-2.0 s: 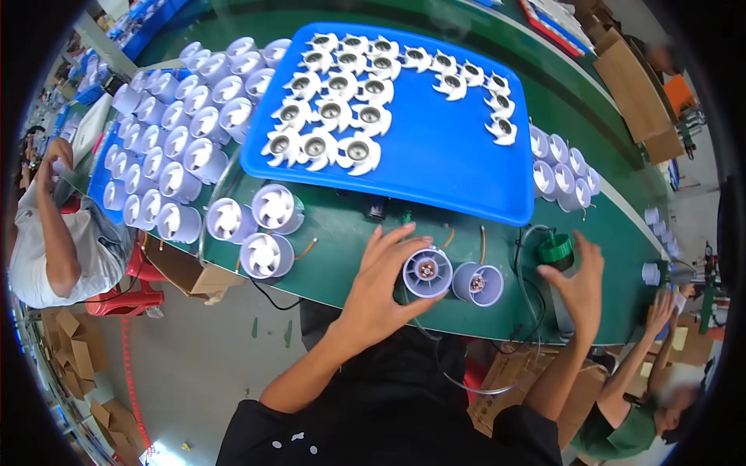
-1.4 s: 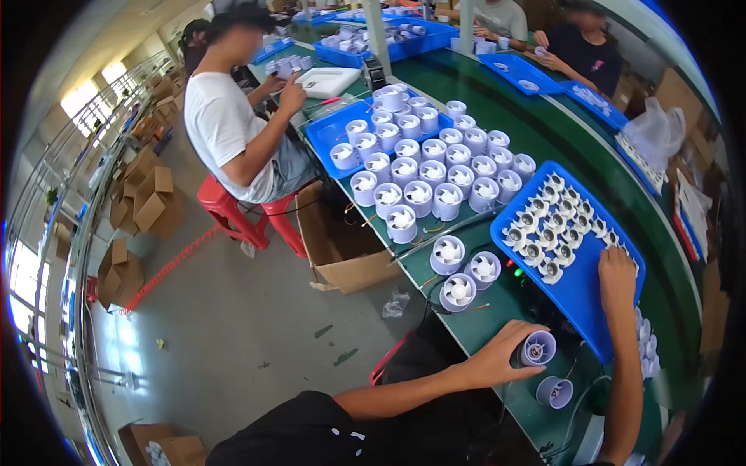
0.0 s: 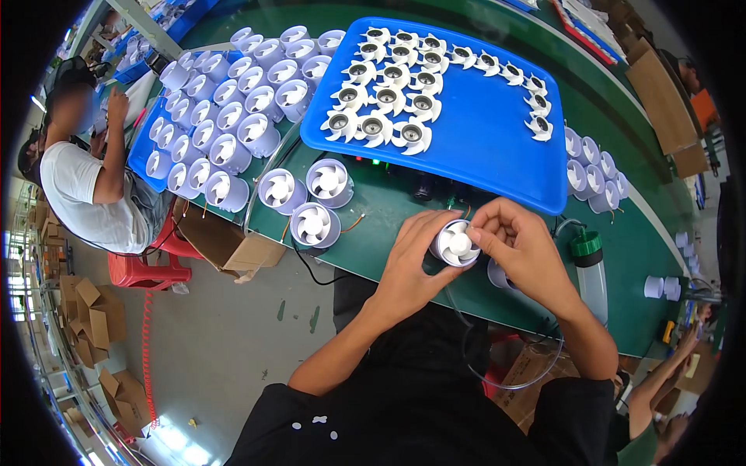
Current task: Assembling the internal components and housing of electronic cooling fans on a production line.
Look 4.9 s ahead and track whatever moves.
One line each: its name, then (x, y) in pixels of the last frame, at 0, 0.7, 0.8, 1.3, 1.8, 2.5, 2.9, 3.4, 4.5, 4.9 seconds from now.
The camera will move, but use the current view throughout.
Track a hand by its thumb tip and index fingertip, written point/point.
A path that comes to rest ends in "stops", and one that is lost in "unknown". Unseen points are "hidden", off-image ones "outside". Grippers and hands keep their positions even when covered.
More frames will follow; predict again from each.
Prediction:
lavender fan housing: (457, 243) (457, 243) (459, 246) (460, 245) (467, 230) (137, 144) hidden hidden hidden hidden
white fan impeller: (540, 127) (540, 127) (540, 127) (540, 127) (540, 127) (540, 127) (540, 127) (540, 127) (530, 195) (517, 263)
left hand: (462, 266)/(458, 214) (463, 266)/(460, 216) (463, 267)/(460, 217) (463, 267)/(457, 214) (476, 258)/(436, 201) (159, 134)/(138, 131) (143, 130)/(124, 122) (481, 305)/(470, 225) (484, 288)/(485, 241) (483, 289)/(484, 240)
right hand: (472, 232)/(476, 229) (467, 263)/(464, 247) (470, 251)/(464, 234) (484, 240)/(502, 254) (561, 233)/(565, 256) (575, 279)/(577, 275) (566, 275)/(569, 268) (561, 223)/(562, 216) (541, 221)/(544, 219) (539, 265)/(539, 262)

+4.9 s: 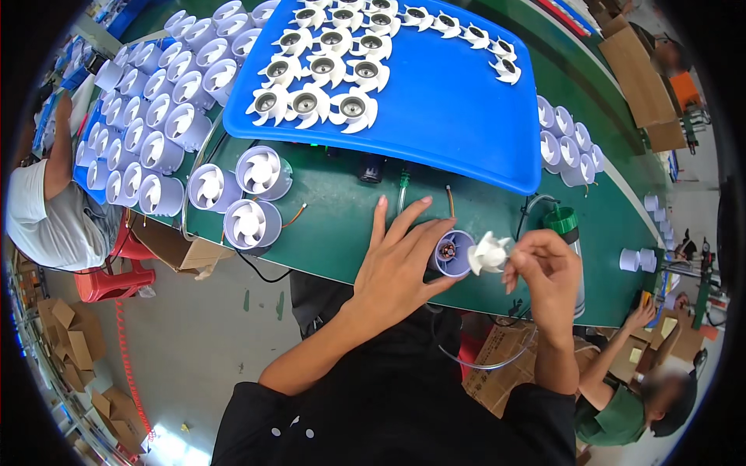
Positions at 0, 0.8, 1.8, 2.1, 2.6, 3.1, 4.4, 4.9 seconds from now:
lavender fan housing: (453, 253) (456, 253) (401, 277) (65, 162) (101, 149) hidden (45, 190) (45, 190)
white fan impeller: (490, 253) (449, 253) (411, 268) (68, 155) hidden hidden hidden hidden
lavender fan housing: hidden hidden hidden hidden hidden hidden (621, 227) (502, 238)
lavender fan housing: hidden hidden hidden hidden hidden hidden (640, 252) (518, 262)
left hand: (451, 275)/(449, 222) (457, 272)/(456, 221) (447, 282)/(442, 238) (78, 150)/(64, 151) (103, 141)/(95, 146) (111, 179)/(115, 166) (410, 239)/(412, 225) (473, 289)/(485, 251)
right hand: (513, 250)/(513, 246) (475, 253)/(472, 238) (501, 230)/(509, 250) (485, 231)/(493, 239) (479, 230)/(488, 247) (451, 241)/(465, 238) (621, 231)/(627, 231) (509, 265)/(515, 252)

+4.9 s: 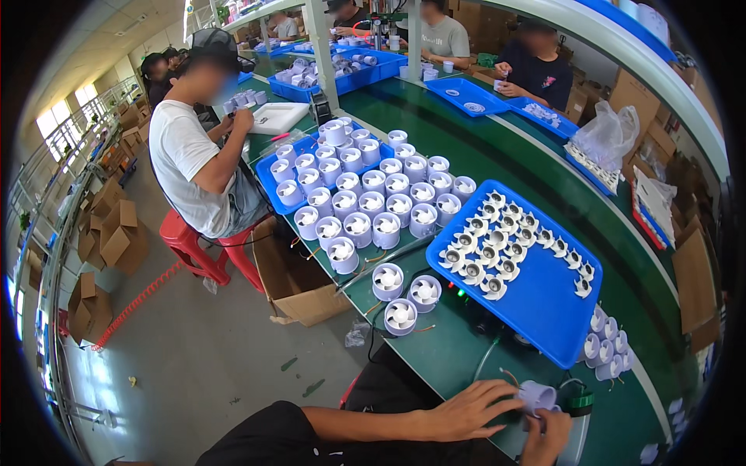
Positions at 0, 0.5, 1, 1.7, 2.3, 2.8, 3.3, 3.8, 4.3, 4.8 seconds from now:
lavender fan housing: (535, 396) (513, 393) (499, 400) (492, 396) (505, 397) stops
lavender fan housing: (539, 418) (524, 416) (523, 419) (514, 412) (527, 410) (527, 410) hidden hidden hidden hidden
green-capped dispenser syringe: (577, 429) (577, 429) (577, 429) (577, 429) (592, 423) (604, 404) (573, 401) stops
left hand: (500, 425)/(521, 398) (497, 409)/(522, 374) (488, 415)/(507, 380) (481, 413)/(501, 374) (498, 415)/(513, 371) (490, 411)/(505, 375) (491, 413)/(508, 378) unknown
right hand: (532, 418)/(539, 409) (509, 413)/(523, 400) (511, 429)/(543, 409) (505, 427)/(546, 409) (585, 421)/(613, 405) (653, 419)/(650, 365) (618, 416)/(625, 352) (614, 420)/(600, 374) (619, 422)/(608, 374) (618, 411)/(619, 344)

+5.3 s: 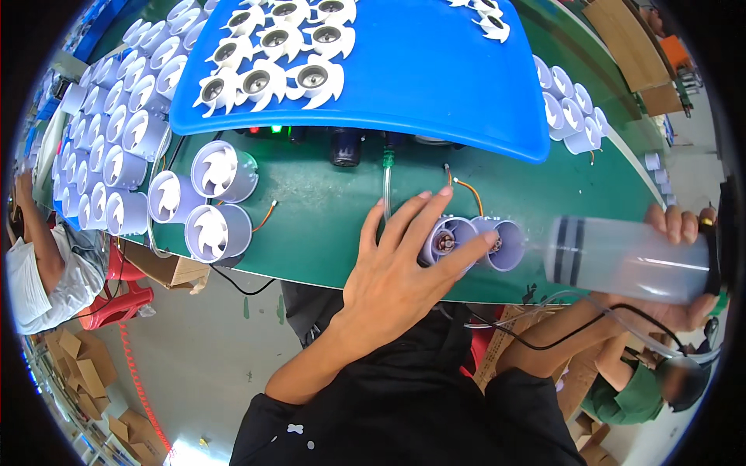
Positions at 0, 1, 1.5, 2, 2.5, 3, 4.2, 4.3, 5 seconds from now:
green-capped dispenser syringe: (632, 259) (608, 253) (608, 251) (642, 287) (588, 259) (582, 253) (587, 256) stops
left hand: (444, 271)/(483, 231) (439, 264)/(487, 244) (441, 266)/(484, 244) (452, 277)/(469, 222) (447, 267)/(443, 211) (451, 268)/(445, 210) (453, 273)/(448, 213) (458, 275)/(453, 213) (462, 270)/(452, 210)
right hand: (704, 325)/(703, 215) (687, 299)/(668, 215) (686, 291)/(670, 187) (689, 350)/(701, 261) (670, 329)/(671, 203) (672, 321)/(667, 193) (568, 239)/(596, 215) (570, 241)/(600, 215) (379, 101)/(351, 95)

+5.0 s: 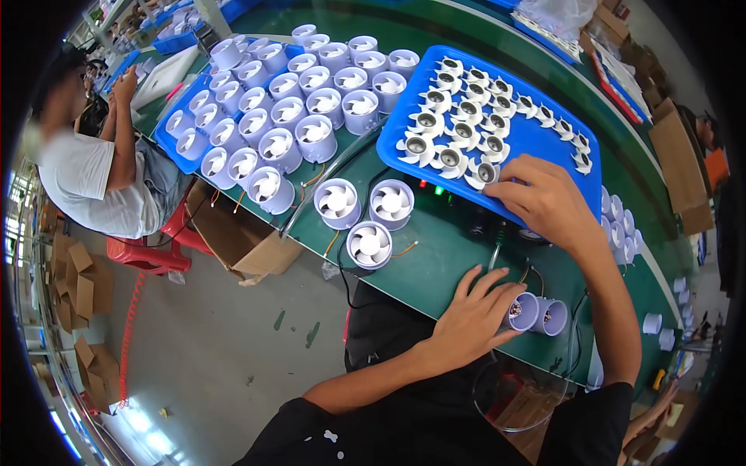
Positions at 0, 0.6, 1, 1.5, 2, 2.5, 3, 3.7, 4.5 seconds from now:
lavender fan housing: (521, 311) (522, 314) (520, 313) (519, 311) (516, 311) (451, 267) (474, 266) stops
lavender fan housing: (550, 316) (550, 316) (550, 316) (550, 316) (550, 316) (550, 316) (550, 316) (524, 312) (527, 313)
white fan impeller: (484, 174) (495, 164) (531, 306) (523, 310) (515, 310) (451, 266) (474, 265) stops
white fan impeller: (494, 147) (494, 147) (494, 147) (494, 147) (494, 147) (494, 147) (494, 123) (558, 284) (535, 310)
left hand: (514, 332)/(522, 285) (516, 335)/(523, 289) (510, 333)/(524, 284) (505, 327)/(516, 289) (500, 327)/(514, 288) (454, 292)/(436, 240) (532, 341)/(546, 280) (506, 327)/(518, 290) (505, 332)/(524, 287)
right hand: (505, 200)/(491, 190) (519, 194)/(508, 179) (547, 303)/(549, 301) (534, 309)/(538, 309) (542, 323)/(548, 335) (577, 289)/(575, 291) (495, 161)/(498, 158) (553, 307)/(559, 305) (545, 314)/(548, 310)

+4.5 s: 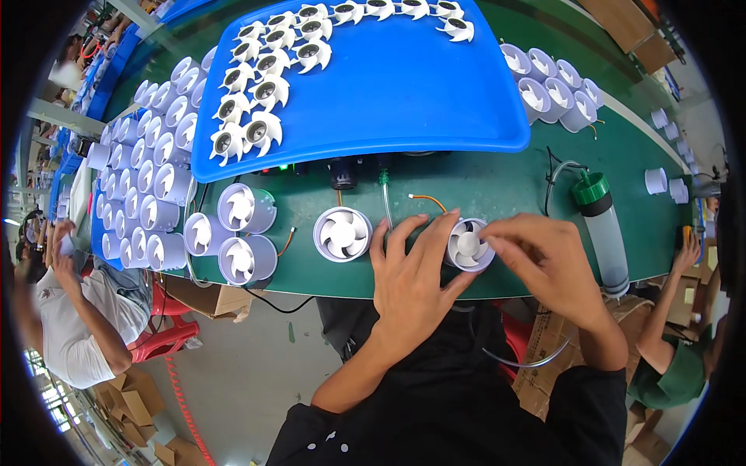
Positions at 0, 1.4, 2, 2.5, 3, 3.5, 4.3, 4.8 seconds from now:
lavender fan housing: (343, 234) (343, 234) (343, 234) (343, 234) (343, 234) (358, 211) hidden hidden
lavender fan housing: (470, 245) (462, 242) (327, 321) (323, 275) (328, 285) (328, 285) hidden hidden
white fan impeller: (469, 243) (460, 241) (314, 335) (324, 275) (323, 273) hidden hidden hidden
left hand: (464, 270)/(454, 213) (459, 265)/(444, 213) (369, 338)/(278, 291) (349, 295)/(300, 261) (323, 287)/(321, 245) (342, 256)/(342, 240) (86, 220)/(87, 214) (79, 217)/(77, 206)
right hand: (493, 238)/(495, 231) (530, 211)/(523, 235) (539, 208)/(529, 244) (510, 227)/(512, 238) (498, 226)/(510, 221) (511, 227)/(514, 212) (492, 236)/(500, 223) (652, 191)/(649, 188)

